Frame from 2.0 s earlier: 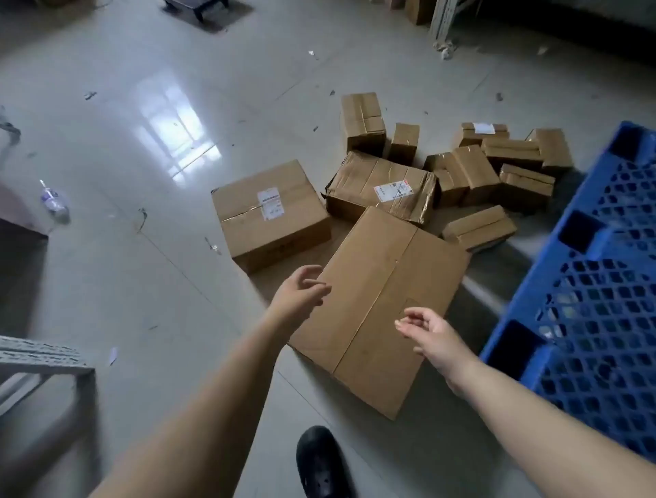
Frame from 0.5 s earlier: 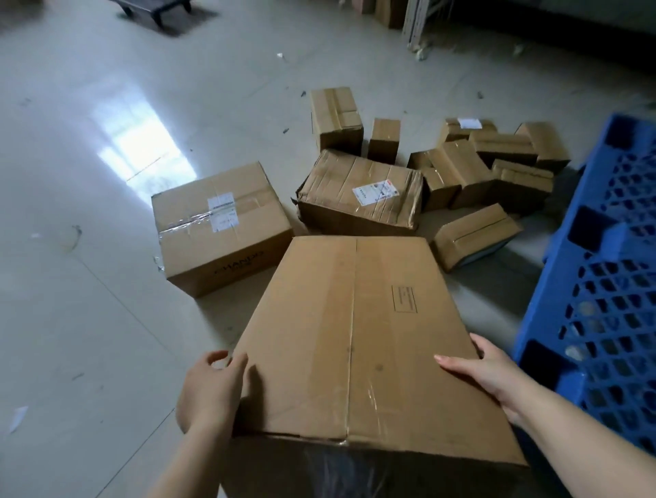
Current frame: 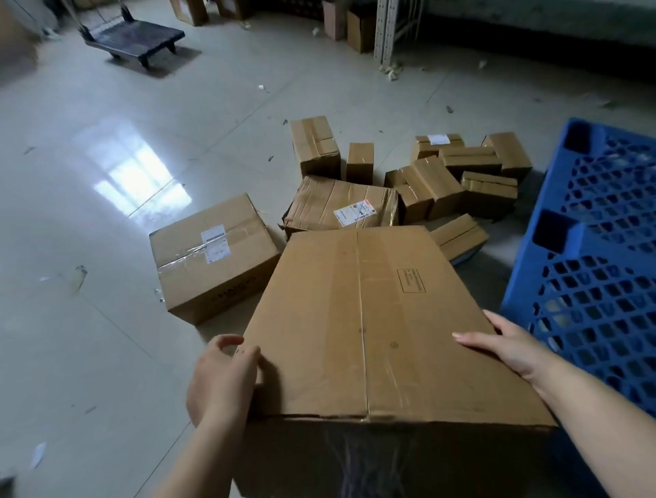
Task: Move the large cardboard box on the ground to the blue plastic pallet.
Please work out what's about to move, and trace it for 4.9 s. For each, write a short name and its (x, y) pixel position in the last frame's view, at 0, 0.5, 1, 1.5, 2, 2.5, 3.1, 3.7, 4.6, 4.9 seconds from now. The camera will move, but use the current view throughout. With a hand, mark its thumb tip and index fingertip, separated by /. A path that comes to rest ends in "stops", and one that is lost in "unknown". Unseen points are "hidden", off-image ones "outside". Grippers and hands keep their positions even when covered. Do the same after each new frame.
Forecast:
large plain cardboard box: (374, 344) (489, 210) outside (617, 322) outside (640, 270) stops
medium CHANDO cardboard box: (213, 257) (213, 257) (213, 257) (213, 257) (213, 257) (213, 257) (213, 257) (213, 257) (220, 245) (233, 160)
left hand: (255, 338)/(244, 334) (412, 62)/(401, 68) outside (589, 205)/(595, 194) (605, 201)/(622, 197) (581, 152)/(591, 144) (372, 123)/(369, 113) (216, 217)/(212, 209) (169, 259)/(152, 276) (158, 137)/(146, 156)
right hand: (450, 334)/(464, 310) outside outside (573, 275)/(631, 264) (604, 232)/outside (573, 167)/(629, 149) (376, 130)/(397, 97) (237, 216)/(247, 188) (249, 230)/(265, 220) (259, 123)/(287, 125)

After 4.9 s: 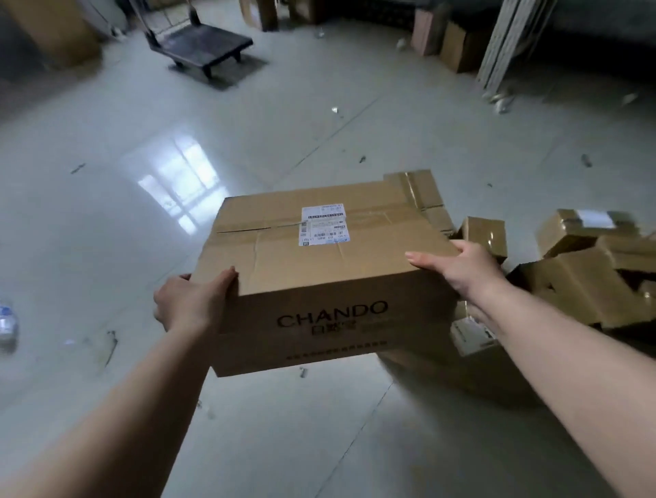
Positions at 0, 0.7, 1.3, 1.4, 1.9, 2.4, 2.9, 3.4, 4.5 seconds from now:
medium CHANDO cardboard box: (328, 269) hidden hidden hidden hidden hidden hidden outside outside

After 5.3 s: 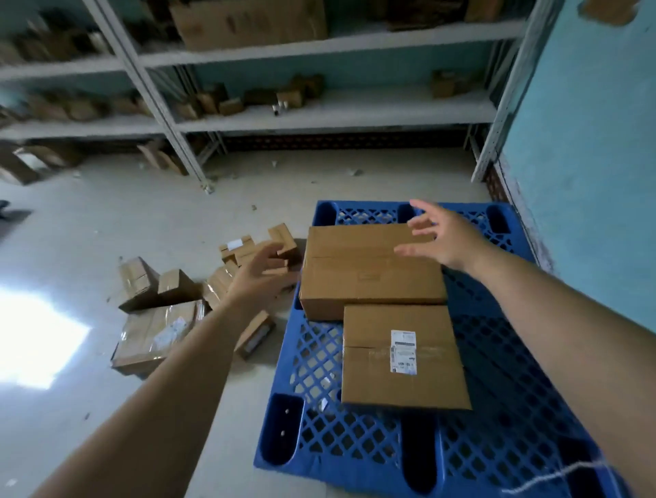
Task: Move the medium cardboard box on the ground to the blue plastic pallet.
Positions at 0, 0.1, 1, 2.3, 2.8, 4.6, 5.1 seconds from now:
wrinkled flat cardboard box with label: (157, 336) (157, 336) (157, 336) (157, 336) (169, 342) (262, 255) (283, 359)
left hand: (301, 274)/(287, 244) (261, 276)/(242, 242) outside (9, 284)/(12, 269) (129, 353)/(117, 346) (214, 248)/(219, 238) (251, 311)/(264, 295)
right hand: (391, 252)/(410, 198) (386, 235)/(405, 181) outside (68, 269)/(96, 245) (174, 343)/(209, 328) (241, 275)/(305, 270) (235, 393)/(288, 425)

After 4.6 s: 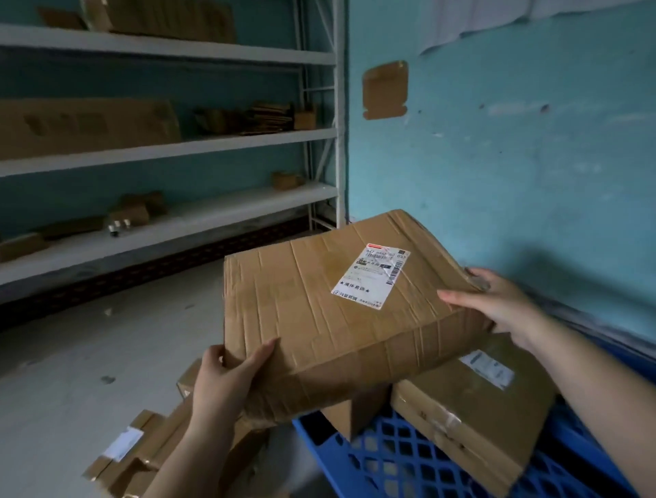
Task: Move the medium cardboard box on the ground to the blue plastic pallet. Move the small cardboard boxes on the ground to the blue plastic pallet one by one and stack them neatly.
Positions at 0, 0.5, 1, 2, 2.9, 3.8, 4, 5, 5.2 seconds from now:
wrinkled flat cardboard box with label: (354, 308) (469, 457) outside (424, 469) stops
small narrow cardboard box: hidden hidden hidden outside (250, 429) (418, 329) (438, 333) (430, 335) (430, 335)
left hand: (274, 343)/(236, 345) (372, 427)/(342, 406) (358, 463)/(336, 430) outside (239, 459)/(221, 446) (410, 342)/(391, 326) (432, 336)/(410, 323) (295, 346)/(284, 330) (207, 405)/(197, 388)
right hand: (435, 295)/(453, 266) outside outside outside/(282, 495) (243, 462)/(266, 432) (406, 364)/(456, 329) (425, 353)/(471, 328) (310, 341)/(336, 310) (215, 408)/(239, 368)

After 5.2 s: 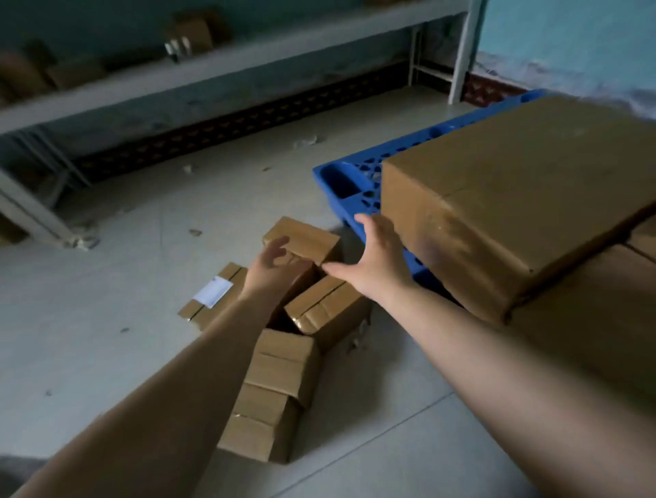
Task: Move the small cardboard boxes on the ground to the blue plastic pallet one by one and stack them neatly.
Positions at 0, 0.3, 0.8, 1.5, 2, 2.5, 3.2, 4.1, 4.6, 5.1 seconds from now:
small cardboard box with center seam: (283, 365) (252, 360) (246, 362) (319, 187) outside outside outside hidden hidden hidden
left hand: (308, 256)/(291, 234) (240, 357)/(220, 338) (222, 357)/(198, 349) (327, 180)/(316, 164) outside outside outside (322, 226)/(317, 206) outside outside
right hand: (323, 261)/(354, 210) (288, 373)/(299, 317) (288, 391)/(279, 329) (319, 214)/(372, 147) outside outside outside (332, 197)/(364, 142) (11, 463)/(37, 386) outside

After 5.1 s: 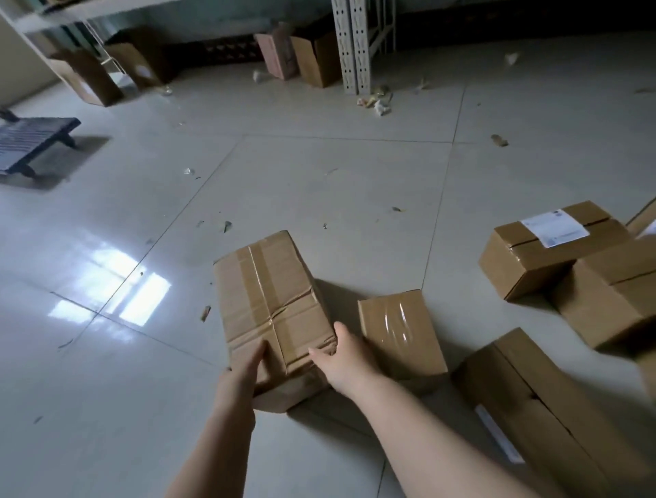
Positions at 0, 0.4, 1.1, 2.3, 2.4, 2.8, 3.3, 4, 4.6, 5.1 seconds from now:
creased cardboard box with brown tape: (275, 313) (316, 198) hidden hidden hidden hidden hidden hidden hidden hidden
small cardboard box with split seam: (543, 416) (543, 416) hidden hidden hidden hidden hidden (549, 412) outside hidden
left hand: (265, 342)/(250, 358) (292, 230)/(280, 229) unknown
right hand: (308, 344)/(332, 318) (370, 213)/(390, 195) unknown

